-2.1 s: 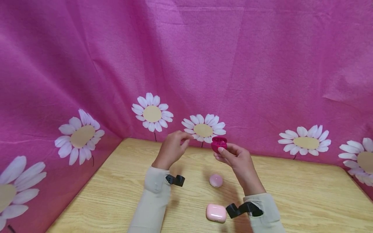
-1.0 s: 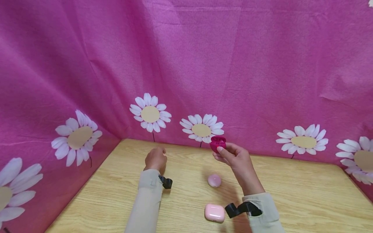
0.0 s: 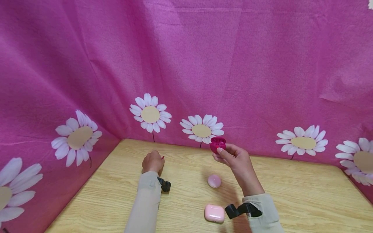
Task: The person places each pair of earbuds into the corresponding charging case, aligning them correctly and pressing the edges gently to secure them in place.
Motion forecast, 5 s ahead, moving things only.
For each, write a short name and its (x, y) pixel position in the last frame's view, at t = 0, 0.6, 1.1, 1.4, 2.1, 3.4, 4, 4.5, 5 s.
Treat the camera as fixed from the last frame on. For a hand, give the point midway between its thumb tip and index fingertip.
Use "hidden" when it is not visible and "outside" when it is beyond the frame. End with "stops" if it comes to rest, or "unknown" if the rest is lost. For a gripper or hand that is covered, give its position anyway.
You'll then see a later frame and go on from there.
magenta earbud: (163, 157) (166, 153) (172, 145) (180, 141) (194, 136) (205, 141) stops
left hand: (165, 160) (168, 155) (176, 146) (183, 141) (197, 138) (207, 141) stops

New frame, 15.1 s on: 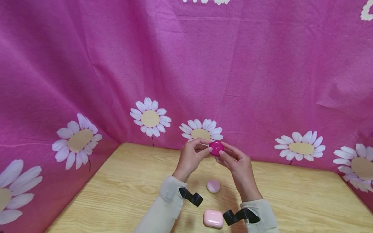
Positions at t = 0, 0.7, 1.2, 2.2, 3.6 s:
magenta earbud charging case: (216, 149) (215, 161) (213, 167) (213, 171) (213, 170)
left hand: (214, 145) (211, 156) (209, 163) (208, 165) (208, 165)
right hand: (222, 146) (221, 158) (222, 163) (223, 166) (223, 167)

